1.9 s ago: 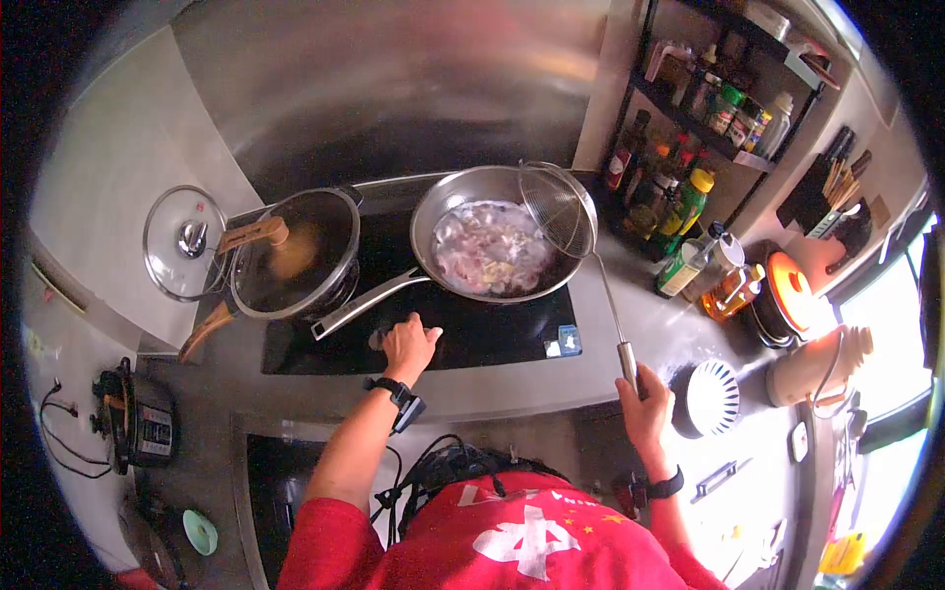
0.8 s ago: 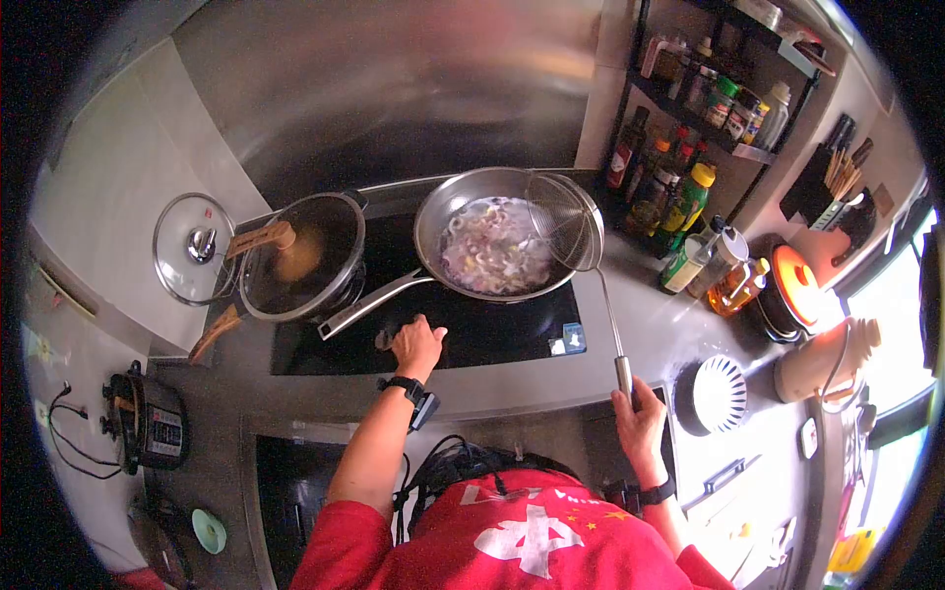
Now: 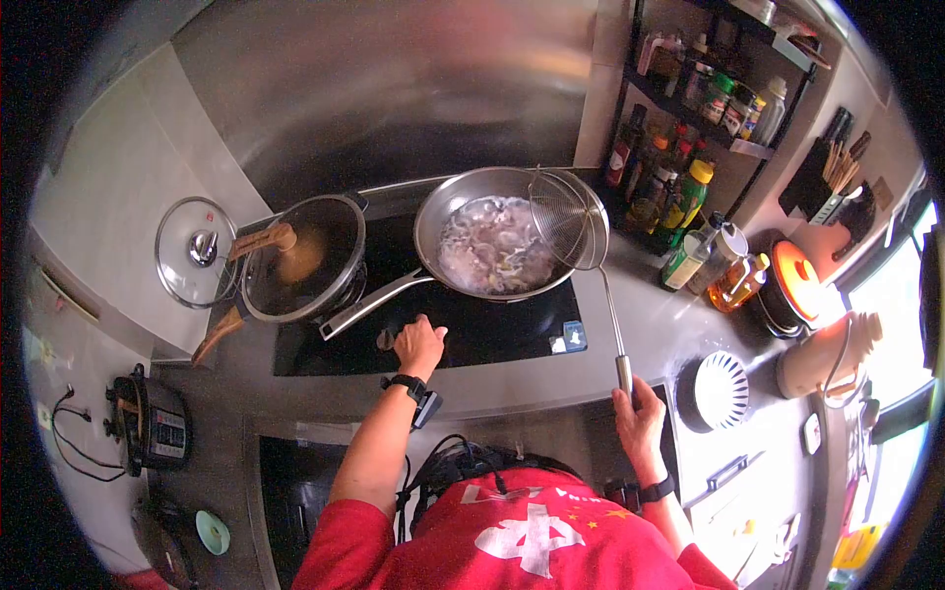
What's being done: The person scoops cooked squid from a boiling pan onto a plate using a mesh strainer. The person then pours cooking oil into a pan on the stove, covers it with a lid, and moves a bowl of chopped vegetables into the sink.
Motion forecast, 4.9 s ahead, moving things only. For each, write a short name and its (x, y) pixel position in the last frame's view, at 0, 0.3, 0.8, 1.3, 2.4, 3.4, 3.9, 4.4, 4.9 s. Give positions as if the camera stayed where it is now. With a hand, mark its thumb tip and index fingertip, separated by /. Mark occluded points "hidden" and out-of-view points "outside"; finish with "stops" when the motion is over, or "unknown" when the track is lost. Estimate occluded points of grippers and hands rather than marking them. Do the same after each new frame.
long-handled wire mesh strainer: (576, 236) (577, 236) (578, 237) (578, 235) (549, 202) (499, 232) (540, 205) (516, 236) (518, 253)
left hand: (443, 326)/(424, 324) (443, 327)/(426, 325) (438, 326)/(427, 325) (436, 329)/(429, 326) (387, 419)/(379, 386) (390, 423)/(381, 387) (388, 424)/(381, 387) (389, 423)/(381, 386) (390, 423)/(389, 386)
right hand: (618, 391)/(626, 380) (618, 391)/(628, 377) (619, 390)/(629, 376) (618, 390)/(626, 377) (613, 310)/(625, 305) (608, 310)/(614, 296) (616, 292)/(624, 274) (587, 320)/(593, 304) (672, 350)/(693, 336)

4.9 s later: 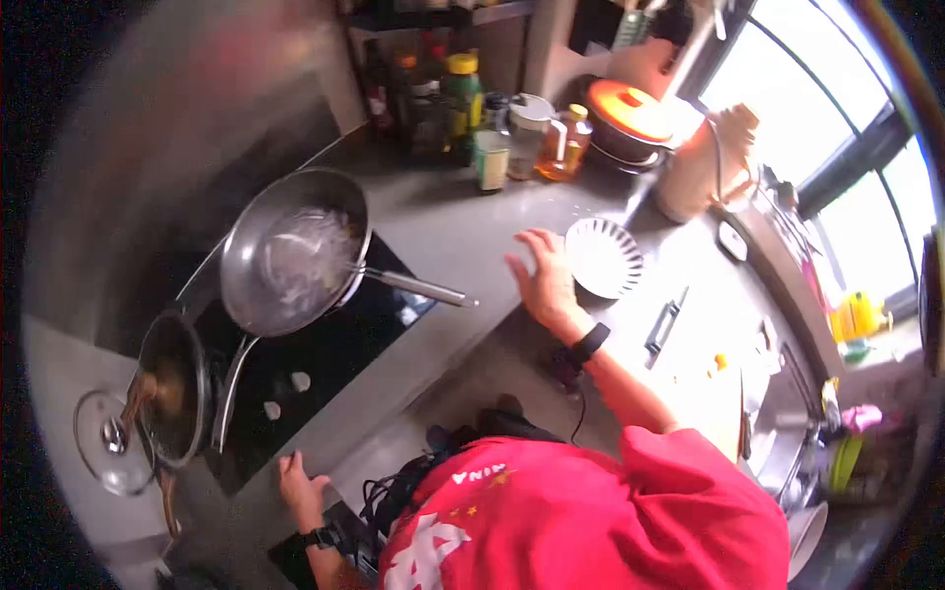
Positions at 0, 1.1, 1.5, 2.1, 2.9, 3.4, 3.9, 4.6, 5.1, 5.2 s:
long-handled wire mesh strainer: (334, 261) (334, 261) (334, 261) (314, 204) (303, 242) (307, 267) (314, 235) (284, 252) (283, 224) (284, 216)
white plate with blue striped rim: (602, 258) (426, 415) (375, 431) (341, 438) (344, 438) (317, 422) (271, 392) (260, 349) stops
left hand: (324, 479)/(299, 448) (365, 398)/(365, 382) (330, 443)/(341, 433) (302, 461)/(307, 448) (303, 465)/(308, 452) (280, 454)/(287, 443) (239, 427)/(251, 417) (228, 373)/(242, 367) (230, 381)/(242, 370) (230, 382)/(241, 371)
right hand: (510, 258)/(524, 231) (460, 386)/(448, 377) (395, 384)/(387, 367) (413, 255)/(396, 232) (375, 272)/(392, 289) (404, 301)/(397, 318) (433, 290)/(417, 309) (437, 352)/(435, 351) (455, 356)/(444, 325) (447, 350)/(437, 327)

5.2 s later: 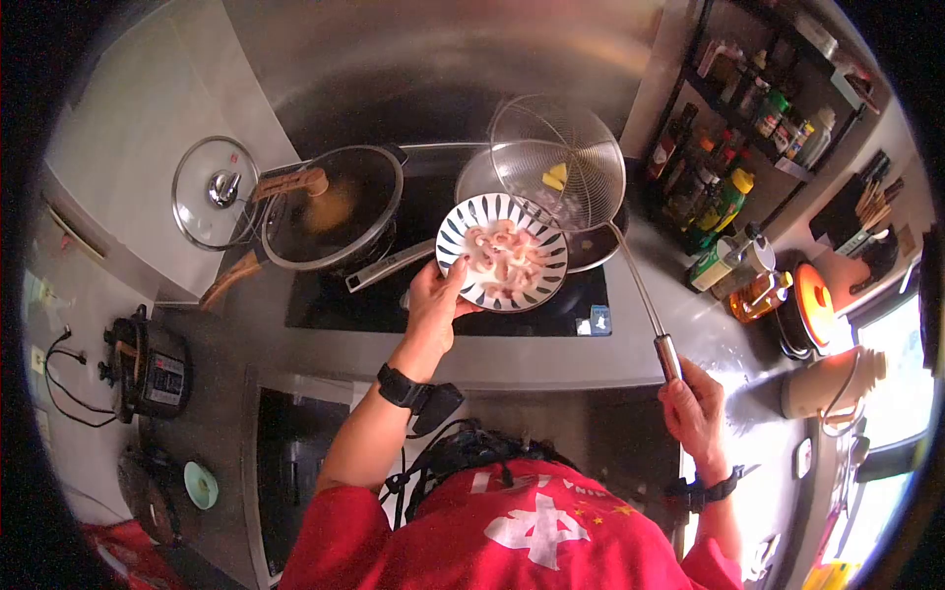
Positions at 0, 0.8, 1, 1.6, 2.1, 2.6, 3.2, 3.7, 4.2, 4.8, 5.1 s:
long-handled wire mesh strainer: (573, 180) (608, 175) (610, 178) (600, 160) (593, 165) (593, 173) (772, 338) outside outside (684, 250) (634, 207)
white plate with blue striped rim: (502, 252) (474, 266) (473, 266) (472, 267) (471, 269) (477, 270) (489, 271) (575, 284) (572, 291) (520, 300) (500, 295)
left hand: (461, 255)/(469, 255) (428, 271)/(433, 269) (427, 271)/(431, 268) (426, 273)/(432, 268) (426, 274)/(431, 268) (429, 271)/(437, 267) (445, 292)/(445, 271) (521, 312)/(519, 292) (542, 302)/(548, 289) (467, 293)/(472, 291) (454, 293)/(458, 288)
right hand: (674, 376)/(664, 356) (675, 272)/(676, 277) (676, 269)/(678, 284) (678, 280)/(665, 290) (675, 305)/(650, 306) (661, 325)/(630, 323) (712, 494)/(699, 475) outside outside (705, 416)/(698, 404) (672, 314)/(676, 309)

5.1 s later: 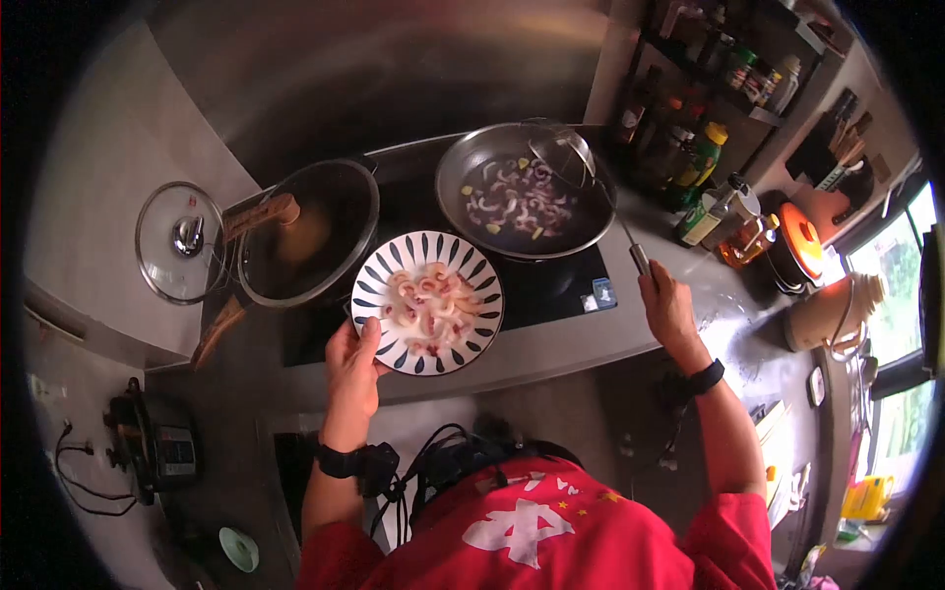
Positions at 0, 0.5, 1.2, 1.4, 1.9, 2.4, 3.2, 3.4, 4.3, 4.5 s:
long-handled wire mesh strainer: (573, 162) (564, 206) (504, 221) (497, 216) (484, 234) (483, 244) (493, 234) (470, 243) (520, 209) (518, 209)
white plate with blue striped rim: (427, 302) (418, 308) (414, 304) (414, 303) (412, 304) (412, 303) (412, 302) (413, 300) (414, 308) (389, 338)
left hand: (373, 314)/(383, 305) (367, 322)/(378, 315) (369, 322)/(378, 312) (372, 320)/(380, 310) (379, 320)/(387, 312) (376, 312)/(390, 308) (372, 307)/(387, 307) (374, 307)/(390, 306) (367, 323)/(380, 314) (344, 354)/(355, 339)
right hand: (644, 277)/(649, 268) (633, 306)/(630, 329) (606, 301)/(588, 311) (609, 322)/(588, 326) (607, 382)/(583, 375) (602, 410)/(582, 398) (613, 397)/(587, 392) (594, 421)/(576, 406) (607, 366)/(591, 363) (596, 327)/(592, 334)

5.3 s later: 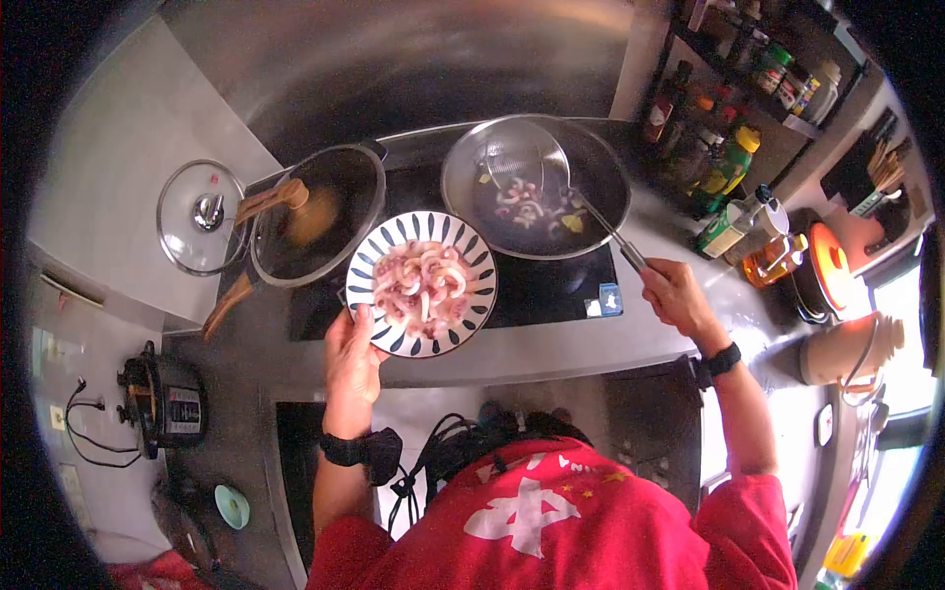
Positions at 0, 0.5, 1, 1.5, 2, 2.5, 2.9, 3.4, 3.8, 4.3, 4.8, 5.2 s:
long-handled wire mesh strainer: (542, 173) (528, 213) (560, 178) (499, 187) (465, 196) (593, 159) (553, 150) (535, 199) (549, 173) (575, 168) (585, 165) (513, 177)
white plate with blue striped rim: (421, 283) (422, 285) (429, 281) (427, 284) (425, 282) (436, 279) stops
left hand: (360, 302)/(376, 290) (363, 300)/(377, 291) (374, 292)/(391, 285) (375, 294)/(394, 291) (375, 296)/(392, 291) (380, 291)/(393, 282) (378, 297)/(391, 285) (381, 296)/(393, 288) (382, 293)/(395, 284) stops
right hand: (644, 267)/(648, 286) (655, 303)/(632, 312) (678, 312)/(653, 317) (656, 416)/(638, 391) (636, 459)/(648, 413) (657, 295)/(661, 295) (637, 258)/(634, 262) (660, 283)/(646, 301) (672, 293)/(647, 300) (691, 306)/(664, 311) (713, 309)/(681, 316) (712, 351)/(682, 350)

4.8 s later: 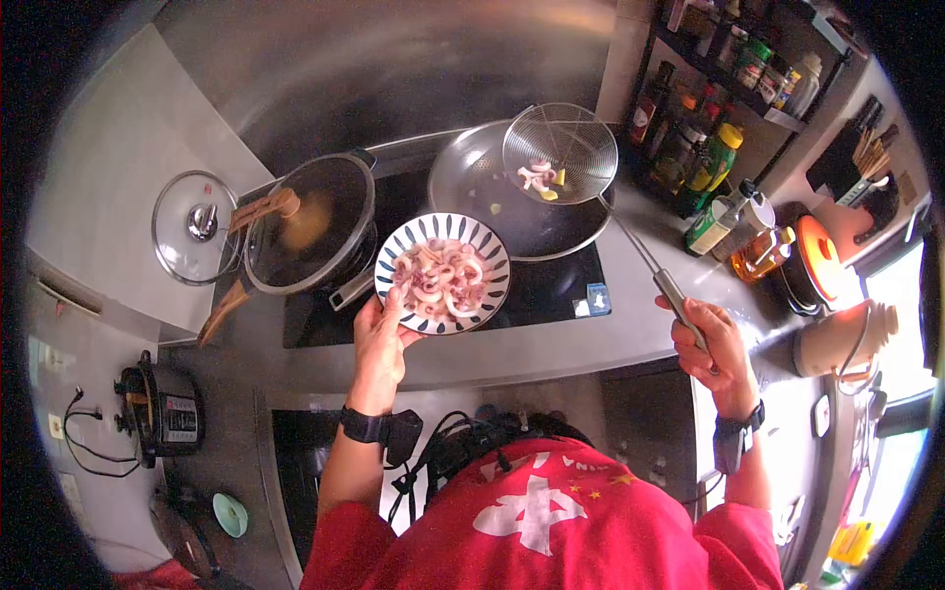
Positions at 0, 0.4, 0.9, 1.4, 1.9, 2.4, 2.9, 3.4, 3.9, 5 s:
long-handled wire mesh strainer: (573, 168) (509, 182) (474, 214) (480, 202) (485, 202) (510, 215) (528, 204) (576, 165) (552, 166) (536, 177)
white plate with blue striped rim: (443, 273) (441, 273) (441, 276) (442, 277) (443, 277) (443, 282) (443, 282) (448, 279) (408, 301) (399, 305)
left hand: (394, 284)/(406, 281) (393, 282)/(407, 279) (394, 284)/(410, 278) (397, 284)/(412, 278) (396, 285)/(412, 277) (392, 283)/(413, 277) (391, 280)/(413, 277) (393, 282)/(411, 278) (361, 311)/(373, 303) (347, 317)/(362, 308)
right hand: (692, 294)/(664, 302) (689, 329)/(664, 331) (661, 361)/(647, 341) (659, 364)/(646, 346) (656, 383)/(638, 366) (643, 421)/(627, 399) (640, 426)/(623, 405) (669, 347)/(649, 344) (629, 271)/(633, 284) (650, 272)/(636, 287)

